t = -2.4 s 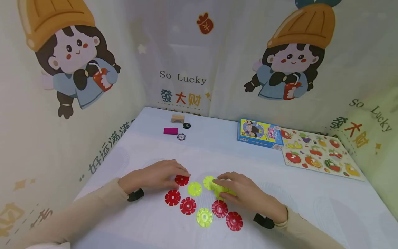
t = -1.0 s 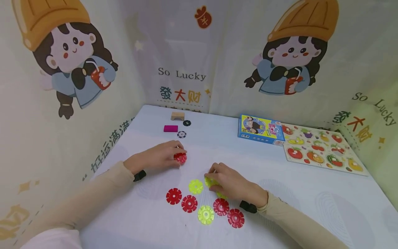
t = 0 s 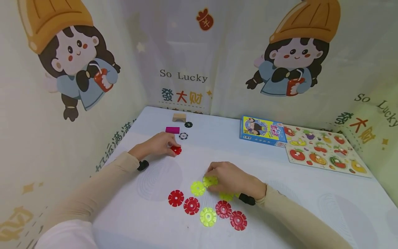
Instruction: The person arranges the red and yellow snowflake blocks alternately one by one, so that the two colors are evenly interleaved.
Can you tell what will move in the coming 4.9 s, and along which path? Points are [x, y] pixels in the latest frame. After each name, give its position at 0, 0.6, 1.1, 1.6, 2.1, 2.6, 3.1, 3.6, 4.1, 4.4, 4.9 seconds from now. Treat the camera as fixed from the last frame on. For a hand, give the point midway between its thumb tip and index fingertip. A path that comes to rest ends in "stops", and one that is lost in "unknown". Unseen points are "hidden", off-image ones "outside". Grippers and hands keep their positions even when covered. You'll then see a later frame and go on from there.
yellow snowflake block: [210, 181] [187, 151] [187, 151] [188, 152] [188, 152] [188, 151] [188, 151] [188, 154] hidden hidden hidden
red snowflake block: [176, 199] [176, 199] [176, 199] [176, 198] [176, 199] [198, 157] [200, 152] stops
yellow snowflake block: [198, 188] [198, 188] [198, 188] [198, 188] [198, 188] [198, 188] [198, 188] [198, 188] [200, 189] [202, 189] [213, 165]
left hand: [178, 152] [178, 153] [178, 152] [187, 152] [189, 154] [189, 154] [189, 154] [200, 154] stops
right hand: [205, 186] [184, 155] [185, 155] [173, 203] [174, 203] [193, 162] [197, 156] [194, 190] [197, 195] [200, 196] [209, 170]

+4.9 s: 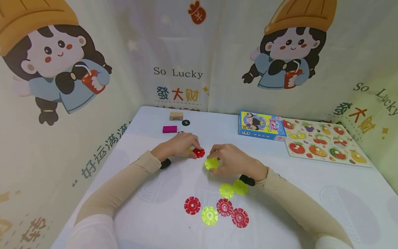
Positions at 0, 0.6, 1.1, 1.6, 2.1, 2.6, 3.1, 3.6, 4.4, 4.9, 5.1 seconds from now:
yellow snowflake block: [211, 164] [211, 153] stops
red snowflake block: [192, 205] [192, 205] [191, 206] [193, 207] [194, 207] [223, 155] stops
yellow snowflake block: [226, 190] [226, 190] [226, 190] [226, 190] [226, 190] [226, 190] [226, 190] [226, 189] [229, 191] [235, 177] [240, 157]
left hand: [199, 155] [200, 155] [211, 155] [212, 156] [212, 156] [212, 156] [212, 156] [220, 156] [226, 159] stops
right hand: [208, 169] [208, 157] [189, 209] [191, 213] [192, 211] [219, 161] [221, 158] [220, 195] [227, 199] [232, 182] [236, 162]

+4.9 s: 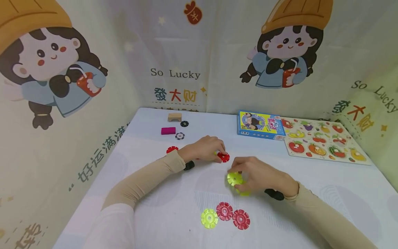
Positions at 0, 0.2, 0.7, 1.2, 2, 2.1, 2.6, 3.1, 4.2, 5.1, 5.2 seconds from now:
yellow snowflake block: [234, 178] [239, 157] [236, 158] [236, 159] stops
red snowflake block: [225, 211] [225, 211] [225, 211] [225, 211] [225, 211] [225, 211] [225, 211] [229, 202] [247, 164] [249, 159] [249, 159]
yellow snowflake block: [209, 218] [209, 218] [209, 218] [208, 221] [212, 201] stops
left hand: [225, 160] [225, 160] [225, 160] [235, 158] [238, 160] [238, 160] [237, 161] [238, 161] [238, 161] [240, 161] [242, 162]
right hand: [231, 183] [235, 163] [232, 161] [204, 227] [210, 208] [210, 208] [213, 207] [226, 212] [244, 172] [235, 181] [223, 198]

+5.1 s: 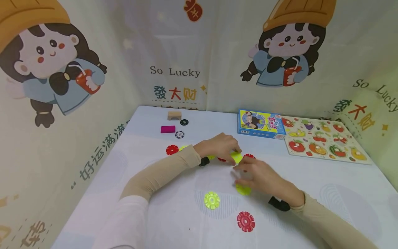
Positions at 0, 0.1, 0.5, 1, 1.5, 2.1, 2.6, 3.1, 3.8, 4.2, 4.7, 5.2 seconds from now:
yellow snowflake block: [211, 201] [211, 201] [211, 205] [213, 206] [230, 192] [264, 161] stops
yellow snowflake block: [243, 188] [243, 188] [243, 188] [243, 188] [243, 188] [243, 188] [243, 188] [244, 187] [247, 191] [248, 194] [280, 160] [277, 161]
left hand: [240, 160] [242, 161] [251, 162] [251, 163] [251, 163] [251, 162] [252, 163] [258, 160] [264, 166] stops
right hand: [235, 181] [223, 197] [210, 212] [211, 213] [228, 197] [262, 164] [261, 164] [243, 194] [245, 199] [246, 201] [278, 164] [276, 165]

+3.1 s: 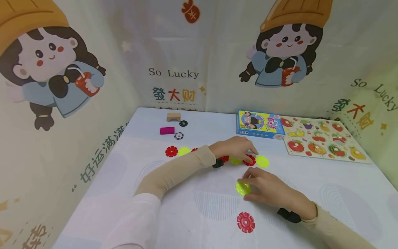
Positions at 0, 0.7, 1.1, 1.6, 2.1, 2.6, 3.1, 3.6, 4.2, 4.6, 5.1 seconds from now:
red snowflake block: [246, 222] [246, 222] [246, 222] [246, 222] [246, 222] [246, 222] [246, 222] [245, 221] [276, 161] stops
yellow snowflake block: [243, 187] [246, 192] [247, 195] [279, 160] [276, 162] [278, 177] [264, 206] stops
left hand: [257, 161] [264, 166] [264, 165] [264, 166] [264, 166] [264, 166] [264, 165] [264, 165] [264, 165] [265, 165] [273, 163]
right hand: [243, 195] [244, 199] [245, 202] [277, 164] [275, 165] [274, 181] [247, 220] [242, 228] [275, 165] [275, 165] [261, 205]

